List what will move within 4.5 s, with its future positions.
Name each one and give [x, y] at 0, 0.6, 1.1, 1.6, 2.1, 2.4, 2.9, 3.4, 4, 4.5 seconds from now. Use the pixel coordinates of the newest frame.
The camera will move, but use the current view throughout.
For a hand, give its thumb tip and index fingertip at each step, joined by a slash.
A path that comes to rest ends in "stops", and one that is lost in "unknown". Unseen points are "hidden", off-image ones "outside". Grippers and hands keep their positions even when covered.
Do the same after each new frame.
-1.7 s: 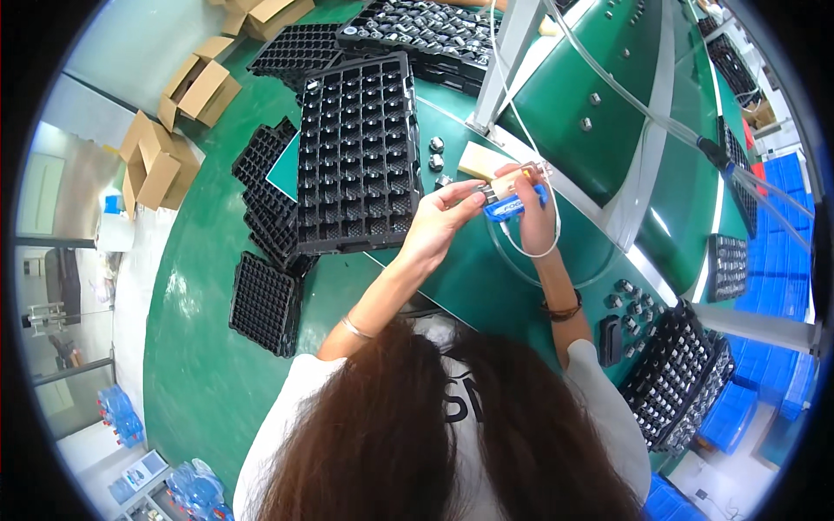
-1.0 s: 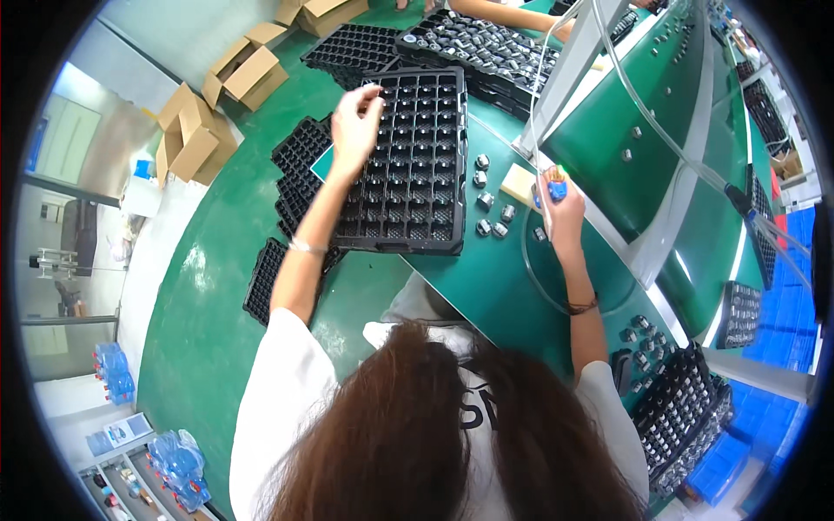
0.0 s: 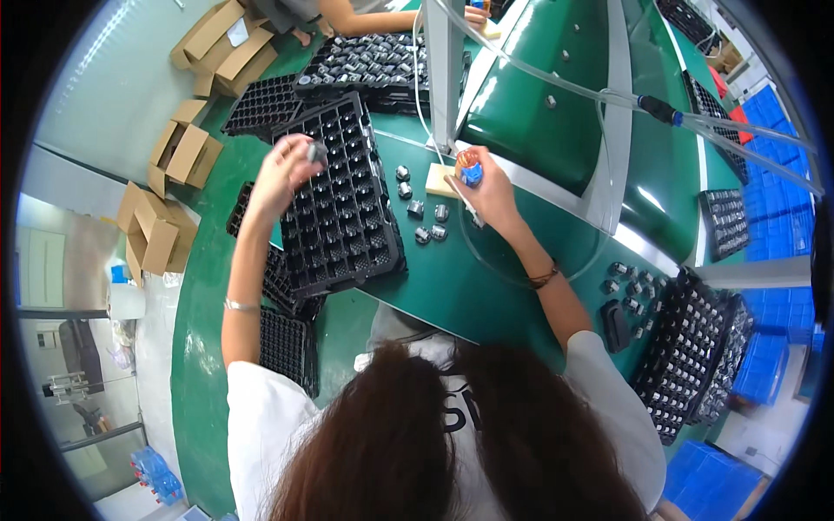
blue and orange corded test fixture: [470, 168] [559, 114] [490, 195] [472, 207] [481, 170] [479, 169] [486, 176] [492, 174] [555, 129] [571, 106]
empty black plastic tray: [338, 195] [338, 195] [338, 195] [338, 195] [338, 195] [333, 194] [193, 277] [247, 250] [258, 213] [252, 211]
small metal plug module: [315, 152] [412, 223] [443, 209] [437, 211] hidden hidden hidden hidden hidden hidden
left hand: [304, 144]/[312, 138] [403, 225]/[416, 211] [441, 211]/[444, 199] [444, 220]/[443, 203] [290, 228]/[266, 216] [285, 228]/[277, 228] [205, 328]/[206, 331] [240, 282]/[240, 287] [266, 253]/[252, 259] [337, 253]/[335, 243]
right hand: [453, 176]/[472, 154] [546, 113]/[558, 111] [484, 180]/[476, 174] [461, 201]/[454, 194] [461, 174]/[476, 165] [466, 190]/[490, 156] [492, 194]/[504, 162] [471, 178]/[486, 162] [533, 121]/[544, 119] [557, 101]/[572, 97]

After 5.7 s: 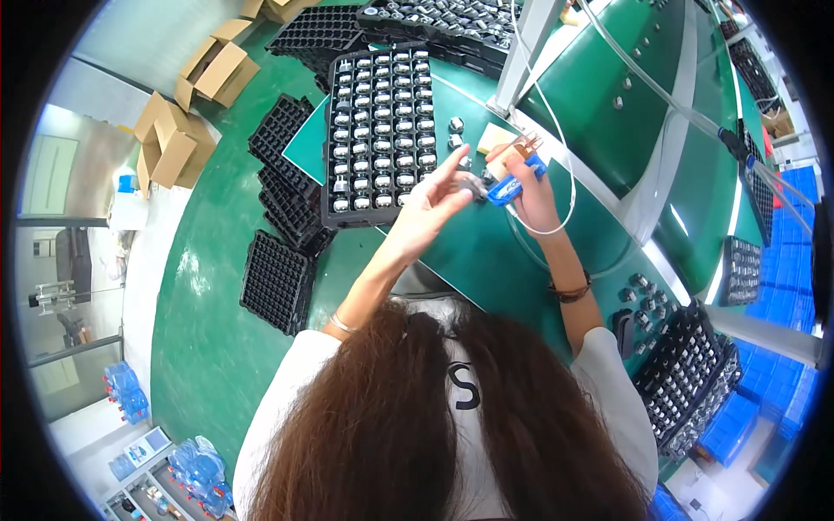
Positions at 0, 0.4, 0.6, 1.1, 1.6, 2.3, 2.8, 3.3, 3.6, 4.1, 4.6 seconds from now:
blue and orange corded test fixture: [516, 175] [515, 184] [511, 187] [541, 146] [523, 143] [547, 133] [632, 116] [527, 165] [513, 176] [540, 152] [533, 145]
small metal plug module: [474, 184] [480, 188] [478, 191] hidden hidden hidden hidden [620, 89] stops
small metal plug module: [405, 199] [405, 199] [405, 199] [408, 199] [405, 196] [392, 179] [427, 168] [474, 171] [480, 176] hidden hidden
left hand: [471, 194]/[466, 151] [481, 201]/[464, 154] [480, 205]/[463, 159] [405, 194]/[402, 182] [399, 193]/[399, 189] [381, 180]/[382, 182] [412, 163]/[428, 159] [468, 175]/[478, 164] [481, 181]/[485, 167] [409, 178]/[407, 163] [397, 160]/[400, 164]
right hand: [510, 160]/[496, 159] [507, 173]/[495, 165] [501, 178]/[489, 171] [521, 138]/[532, 136] [528, 179]/[550, 148] [532, 128]/[547, 121] [620, 108]/[634, 113] [528, 150]/[517, 144] [506, 167]/[496, 159] [526, 144]/[531, 141] [524, 170]/[549, 148]

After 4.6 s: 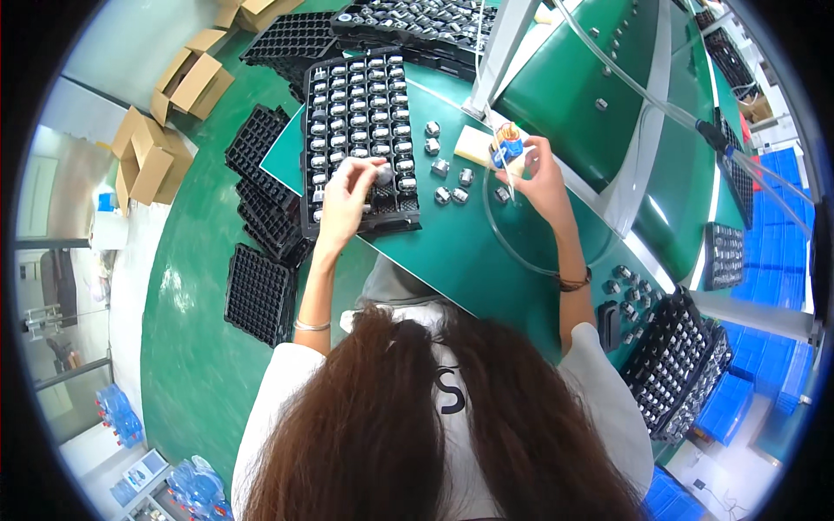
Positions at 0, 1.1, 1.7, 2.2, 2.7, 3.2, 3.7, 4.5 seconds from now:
blue and orange corded test fixture: [509, 145] [602, 109] [497, 179] [488, 183] [494, 184] [493, 184] [511, 158] [498, 150]
small metal plug module: [383, 175] [440, 172] [465, 179] [460, 185] [462, 182] [463, 182] hidden hidden
left hand: [375, 167]/[378, 171] [426, 173]/[436, 165] [458, 181]/[464, 171] [454, 187]/[455, 172] [456, 189]/[454, 171] [460, 191]/[455, 171] [382, 191]/[376, 172] [352, 193]/[356, 194]
right hand: [502, 171]/[526, 147] [589, 103]/[602, 106] [492, 163]/[483, 158] [481, 174]/[471, 166] [490, 170]/[473, 167] [491, 171]/[475, 168] [492, 151]/[495, 148] [492, 178]/[517, 148]

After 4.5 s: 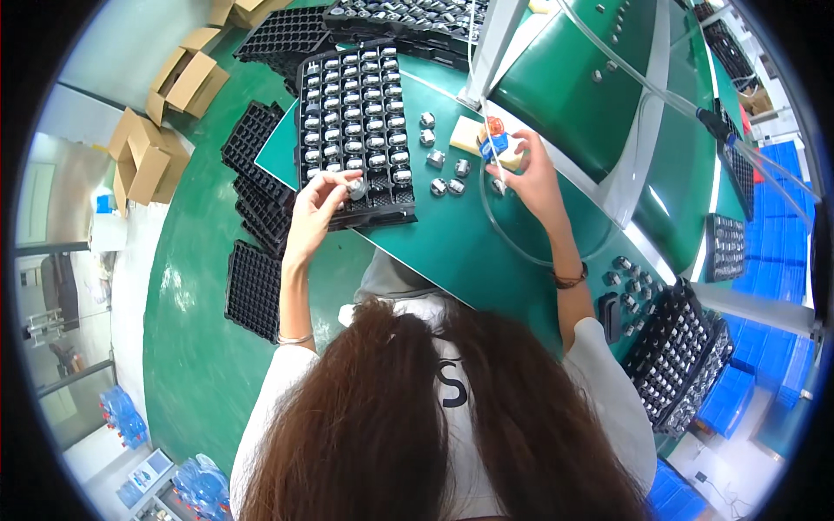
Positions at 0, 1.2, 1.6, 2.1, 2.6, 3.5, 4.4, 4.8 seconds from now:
blue and orange corded test fixture: [494, 139] [606, 96] [506, 168] [485, 176] [475, 167] [511, 133] [519, 118] [600, 101]
small metal plug module: [356, 188] [444, 152] [468, 165] [439, 170] [431, 174] hidden hidden hidden
small metal plug module: hidden hidden hidden hidden hidden [329, 205] [393, 173] [441, 170]
left hand: [346, 186]/[350, 187] [429, 166]/[441, 159] [469, 176]/[476, 165] [454, 180]/[459, 166] [434, 171]/[445, 160] [341, 211]/[338, 200] [375, 169]/[392, 168] [426, 164]/[439, 161]
right hand: [489, 168]/[513, 138] [596, 84]/[603, 83] [497, 159]/[492, 150] [479, 166]/[472, 155] [469, 153]/[463, 142] [486, 133]/[501, 127] [502, 113]/[520, 108] [587, 93]/[605, 89]

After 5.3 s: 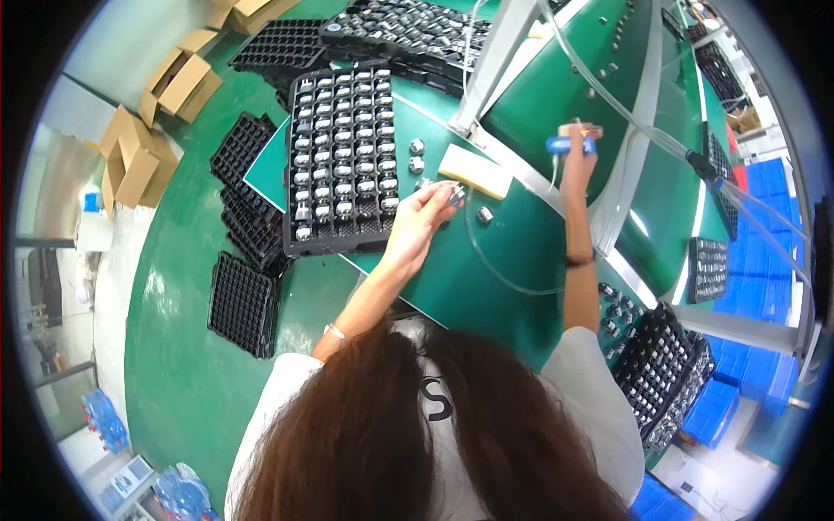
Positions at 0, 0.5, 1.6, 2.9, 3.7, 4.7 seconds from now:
blue and orange corded test fixture: [573, 139] [490, 204] [496, 164] [496, 195] [474, 204] [493, 166]
small metal plug module: [453, 193] [459, 205] hidden [569, 127] stops
small metal plug module: hidden hidden [349, 199] [463, 201] [436, 210] hidden
left hand: [443, 190]/[454, 185] [459, 205]/[461, 196] [333, 186]/[344, 187] [458, 202]/[463, 189] [441, 207]/[443, 191] [369, 186]/[381, 190]
right hand: [567, 129]/[564, 130] [485, 191]/[473, 189] [473, 177]/[503, 153] [493, 183]/[485, 174] [462, 198]/[456, 189] [473, 184]/[498, 157]

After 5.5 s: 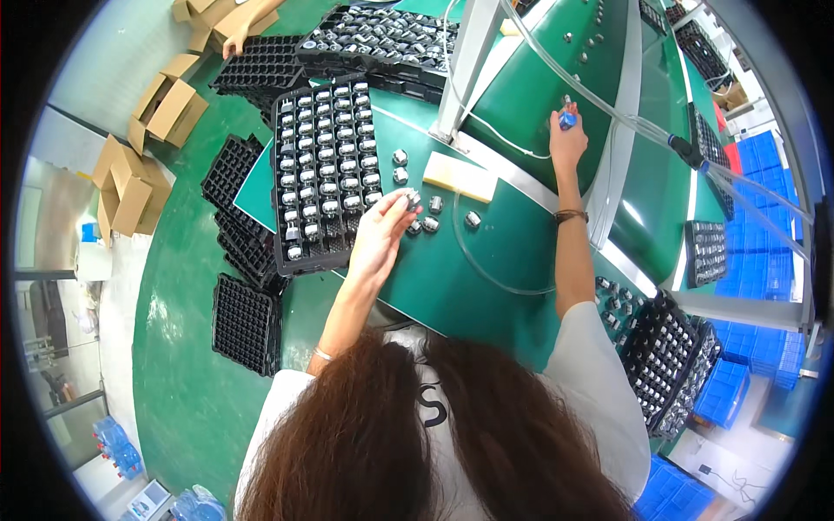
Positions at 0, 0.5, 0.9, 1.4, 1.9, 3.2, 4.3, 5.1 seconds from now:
blue and orange corded test fixture: [567, 120] [481, 191] [463, 205] [481, 166] [474, 165] [491, 176] [483, 169] [467, 167]
small metal plug module: [566, 102] [532, 128] [532, 128] [532, 128] [532, 128] [532, 128] [532, 128] hidden
small metal plug module: [410, 199] [441, 199] [433, 205] hidden hidden [554, 112] stops
small metal plug module: hidden hidden hidden [355, 199] [359, 203] [441, 197] hidden hidden
left hand: [402, 200]/[410, 191] [436, 205]/[441, 193] [431, 213]/[430, 194] [353, 207]/[351, 199] [346, 197]/[360, 194] [430, 198]/[439, 188] [342, 208]/[337, 194] [323, 206]/[334, 201]
right hand: [553, 113]/[566, 116] [476, 177]/[468, 173] [454, 193]/[447, 187] [458, 175]/[480, 157] [462, 190]/[490, 158] [486, 162]/[480, 160] [462, 168]/[471, 168] [495, 202]/[506, 181]

